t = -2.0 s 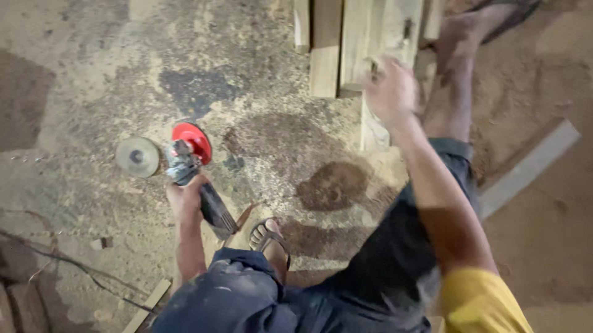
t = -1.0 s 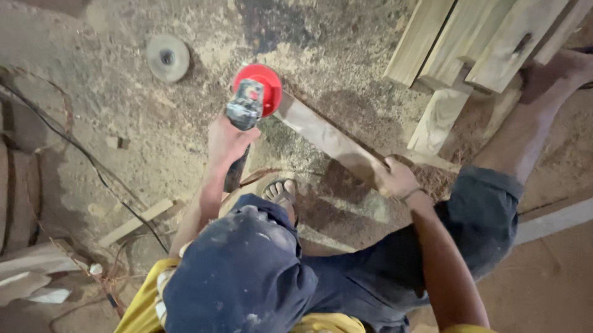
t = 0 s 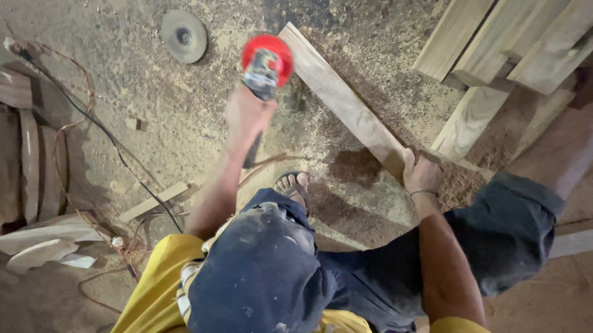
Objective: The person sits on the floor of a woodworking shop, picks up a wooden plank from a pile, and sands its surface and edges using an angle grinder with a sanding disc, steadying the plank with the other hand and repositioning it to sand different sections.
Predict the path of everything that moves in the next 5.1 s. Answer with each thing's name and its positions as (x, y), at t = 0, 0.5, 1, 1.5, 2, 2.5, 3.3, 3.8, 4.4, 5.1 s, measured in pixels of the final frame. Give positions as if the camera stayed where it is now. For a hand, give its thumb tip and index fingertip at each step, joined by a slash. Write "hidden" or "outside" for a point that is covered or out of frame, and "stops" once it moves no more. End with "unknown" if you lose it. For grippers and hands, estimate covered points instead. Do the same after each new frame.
angle grinder with red sanding disc: (262, 76) (314, 118) (314, 101) (283, 62) (356, 139) (279, 61) (271, 63) (295, 92) (271, 58) (288, 92)
left hand: (272, 103)/(248, 90) (306, 142)/(294, 122) (310, 128)/(294, 109) (287, 90)/(275, 83) (341, 160)/(336, 147) (286, 92)/(272, 72) (271, 96)/(250, 70) (291, 121)/(275, 104) (277, 87)/(260, 75) (287, 123)/(268, 105)

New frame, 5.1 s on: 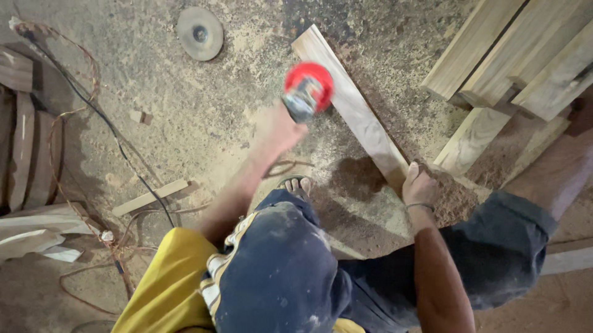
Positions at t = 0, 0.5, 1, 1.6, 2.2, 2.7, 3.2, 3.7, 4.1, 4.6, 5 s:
angle grinder with red sanding disc: (302, 98) (315, 101) (223, 75) (223, 86) (340, 129) (311, 85) (345, 144) (281, 81) (325, 136) (270, 81) (266, 57)
pale wooden plank: (356, 111) (355, 110) (341, 82) (340, 126) (339, 103) (342, 107) (340, 103) (341, 105) (338, 100) stops
left hand: (299, 129)/(280, 109) (313, 122)/(299, 99) (243, 92)/(230, 80) (238, 105)/(226, 91) (323, 151)/(318, 121) (302, 115)/(290, 90) (328, 158)/(317, 139) (282, 105)/(270, 92) (310, 156)/(300, 136) (272, 103)/(262, 96) (271, 84)/(260, 71)
right hand: (412, 157)/(415, 169) (412, 160)/(418, 162) (373, 129)/(397, 122) (381, 146)/(403, 125) (371, 160)/(401, 148) (373, 158)/(400, 153) (366, 160)/(401, 153) (371, 160)/(402, 150) (392, 150)/(402, 145) (395, 141)/(402, 140) (373, 150)/(399, 144)

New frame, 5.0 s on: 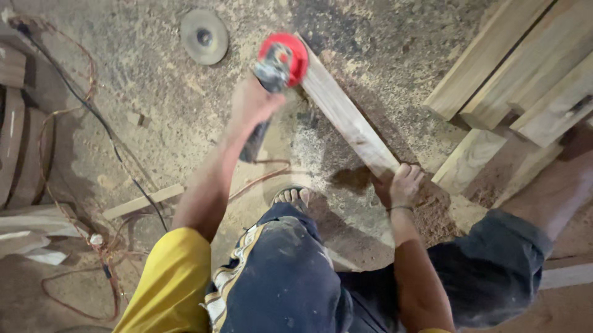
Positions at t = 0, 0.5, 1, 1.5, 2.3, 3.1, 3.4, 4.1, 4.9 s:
angle grinder with red sanding disc: (275, 69) (282, 65) (282, 61) (317, 110) (311, 123) (280, 125) (231, 115) (251, 100) (297, 112)
pale wooden plank: (345, 113) (346, 116) (345, 116) (344, 115) (346, 112) (341, 111) (333, 106) (355, 141) (349, 141)
left hand: (279, 97)/(267, 82) (284, 94)/(278, 84) (283, 90)/(279, 79) (302, 134)/(295, 114) (299, 147)/(292, 134) (278, 153)/(270, 137) (244, 136)/(240, 121) (261, 127)/(253, 112) (290, 135)/(275, 116)
right hand: (376, 166)/(402, 161) (372, 168)/(399, 163) (370, 169)/(401, 164) (366, 169)/(401, 163) (375, 169)/(403, 162) (380, 160)/(397, 147) (335, 114)/(353, 109) (341, 171)/(337, 178) (372, 181)/(398, 165)

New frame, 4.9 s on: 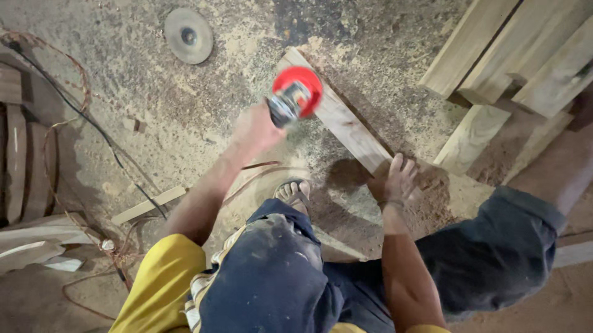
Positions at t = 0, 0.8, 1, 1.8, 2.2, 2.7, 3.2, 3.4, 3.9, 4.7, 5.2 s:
angle grinder with red sanding disc: (289, 102) (257, 75) (294, 101) (341, 148) (272, 77) (331, 149) (253, 82) (306, 130) (258, 76) (268, 72) (247, 78)
pale wooden plank: (347, 128) (340, 122) (345, 126) (345, 121) (344, 125) (344, 118) (345, 121) (344, 121) (342, 122) (346, 124) (371, 122)
left hand: (284, 126)/(267, 109) (264, 107)/(251, 93) (292, 131)/(282, 122) (323, 171)/(313, 149) (274, 108)/(268, 96) (310, 172)/(304, 146) (264, 113)/(256, 103) (304, 158)/(292, 140) (265, 105)/(254, 90) (271, 104)/(266, 95) (260, 98)/(256, 91)
right hand: (373, 168)/(399, 148) (364, 168)/(395, 158) (363, 167)/(395, 157) (362, 169)/(396, 154) (365, 165)/(394, 157) (355, 165)/(392, 158) (388, 163)/(399, 155) (371, 170)/(397, 155) (364, 166)/(396, 157) (366, 169)/(401, 149) (413, 162)/(406, 159)

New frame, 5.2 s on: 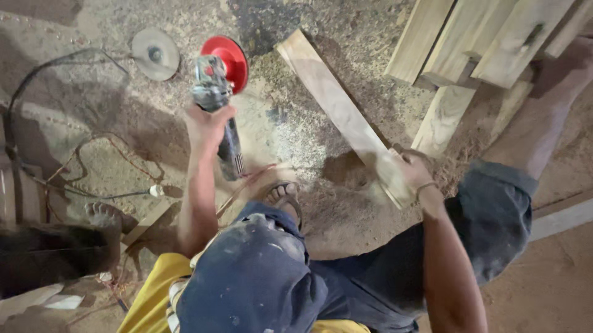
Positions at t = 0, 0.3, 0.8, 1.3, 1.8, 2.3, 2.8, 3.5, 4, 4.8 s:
angle grinder with red sanding disc: (215, 90) (283, 114) (262, 100) (303, 141) (294, 125) (275, 95) (259, 72) (272, 85) (302, 98) (253, 79)
pale wooden plank: (345, 117) (340, 122) (328, 120) (326, 115) (327, 118) (329, 119) (328, 118) (333, 126) (332, 120) (331, 118)
left hand: (231, 107)/(226, 101) (278, 144)/(267, 133) (262, 128)/(250, 110) (294, 160)/(280, 146) (292, 153)/(277, 133) (278, 124)/(263, 110) (268, 100)/(251, 82) (278, 114)/(264, 96) (291, 126)/(280, 103) (260, 95)/(242, 72)
right hand: (391, 151)/(384, 149) (385, 155)/(392, 165) (375, 152)/(380, 157) (376, 149)/(386, 160) (377, 148)/(386, 155) (376, 153)/(380, 151) (374, 150)/(377, 148) (376, 150)/(378, 148) (376, 151)/(378, 147) (375, 144)/(386, 144)

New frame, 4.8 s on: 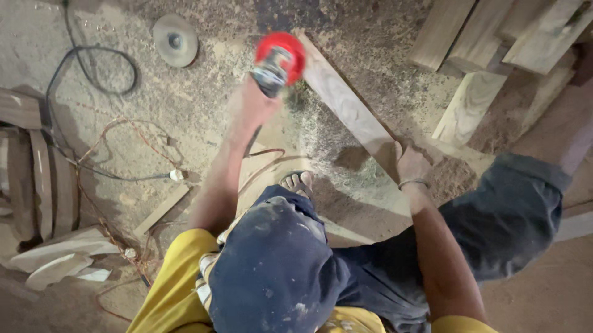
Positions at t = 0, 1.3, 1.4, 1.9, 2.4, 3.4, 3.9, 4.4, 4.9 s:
angle grinder with red sanding disc: (273, 70) (239, 106) (243, 107) (261, 104) (255, 100) (315, 104) (294, 87) (299, 83) (339, 119)
pale wooden plank: (350, 109) (572, 221) (576, 244) (546, 251) stops
wooden plank with dark knot: (549, 35) (549, 35) (549, 35) (589, 11) (484, 26) (345, 93) (342, 92) (343, 91) (339, 86)
left hand: (280, 87)/(262, 64) (278, 108)/(272, 104) (280, 107)/(274, 103) (270, 114)/(268, 112) (272, 108)/(272, 109) (307, 126)/(298, 116) (300, 113)/(281, 97) (298, 111)/(281, 90) (331, 145)/(317, 124)
right hand: (394, 137)/(406, 137) (529, 246)/(517, 250) (526, 266)/(525, 278) (514, 68)/(587, 56) (441, 109)/(452, 81) (404, 126)/(410, 148) (403, 126)/(412, 146) (403, 125)/(413, 144) (405, 125)/(410, 133)

